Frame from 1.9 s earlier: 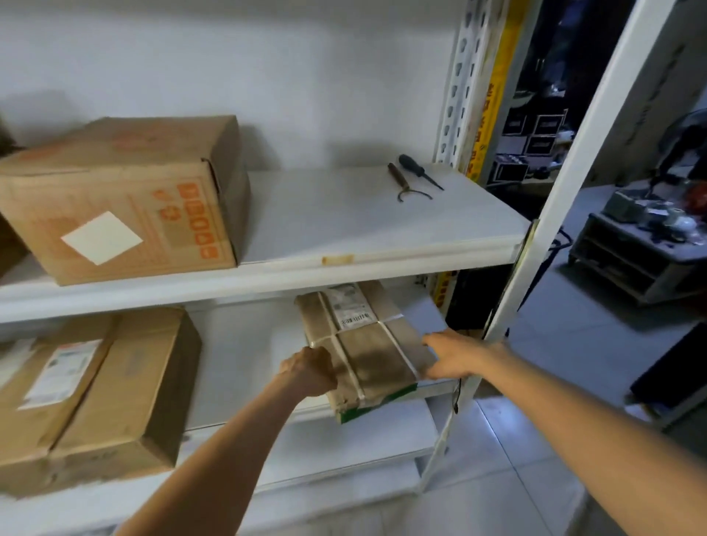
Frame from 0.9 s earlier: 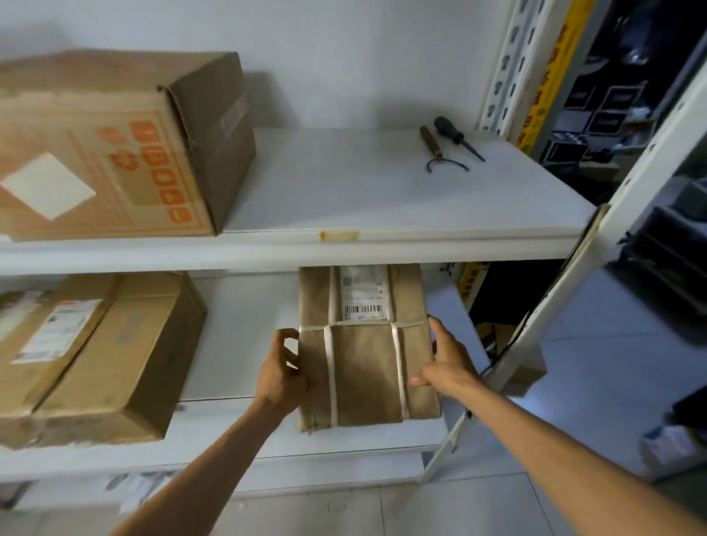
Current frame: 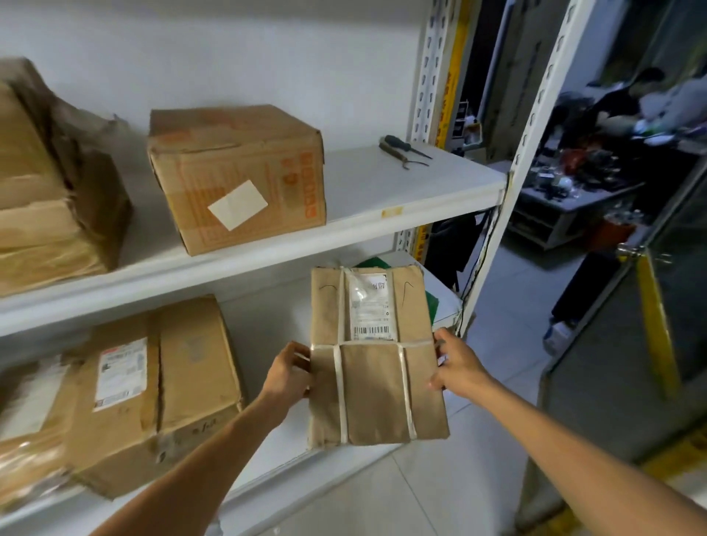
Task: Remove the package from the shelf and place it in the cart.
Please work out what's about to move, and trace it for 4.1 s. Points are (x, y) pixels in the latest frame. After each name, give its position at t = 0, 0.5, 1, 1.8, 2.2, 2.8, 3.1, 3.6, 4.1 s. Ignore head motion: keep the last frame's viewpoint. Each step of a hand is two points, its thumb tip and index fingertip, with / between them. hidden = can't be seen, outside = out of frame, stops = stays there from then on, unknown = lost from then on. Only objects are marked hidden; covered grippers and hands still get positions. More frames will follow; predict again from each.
flat brown paper parcel with white straps: (374, 355) (434, 385) (641, 491) hidden hidden outside outside outside outside
left hand: (308, 383)/(313, 362) (348, 406)/(363, 388) (548, 455)/(550, 429) outside unknown
right hand: (429, 386)/(428, 352) (492, 443)/(494, 388) outside unknown

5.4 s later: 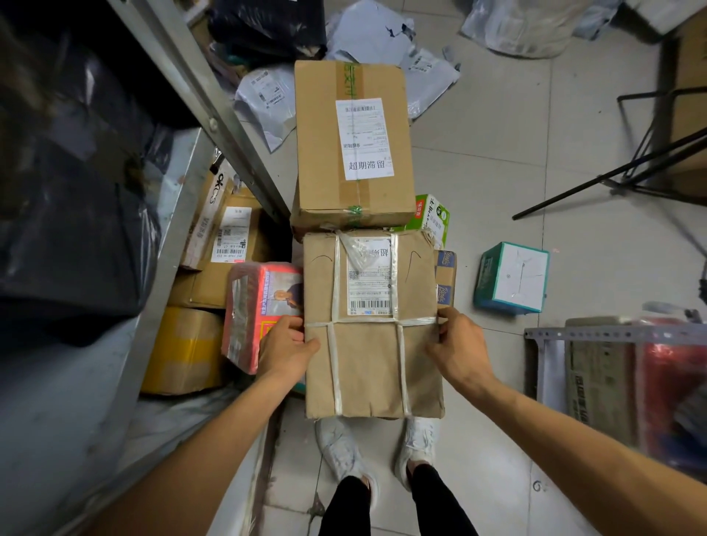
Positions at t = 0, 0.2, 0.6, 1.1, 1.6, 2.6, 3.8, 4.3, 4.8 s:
flat brown paper parcel with white straps: (371, 324) (372, 327) (377, 337) (377, 337) (377, 337) hidden hidden hidden hidden
left hand: (317, 339)/(304, 323) (322, 333)/(306, 310) (331, 260)/(310, 209) unknown
right hand: (429, 334)/(429, 319) (427, 324)/(437, 300) (539, 301)/(527, 235) unknown

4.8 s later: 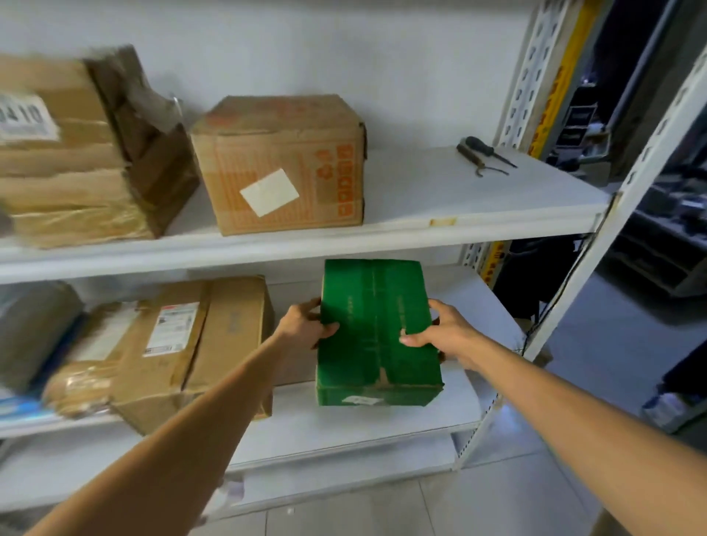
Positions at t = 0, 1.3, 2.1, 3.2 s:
green cardboard box: (376, 330) (435, 373) (431, 336) (380, 314)
left hand: (337, 328)/(328, 299) (375, 376)/(368, 321) (361, 303)/(375, 318) (352, 337)/(336, 309)
right hand: (396, 345)/(422, 300) (466, 358)/(476, 347) (491, 287)/(473, 297) (405, 328)/(417, 294)

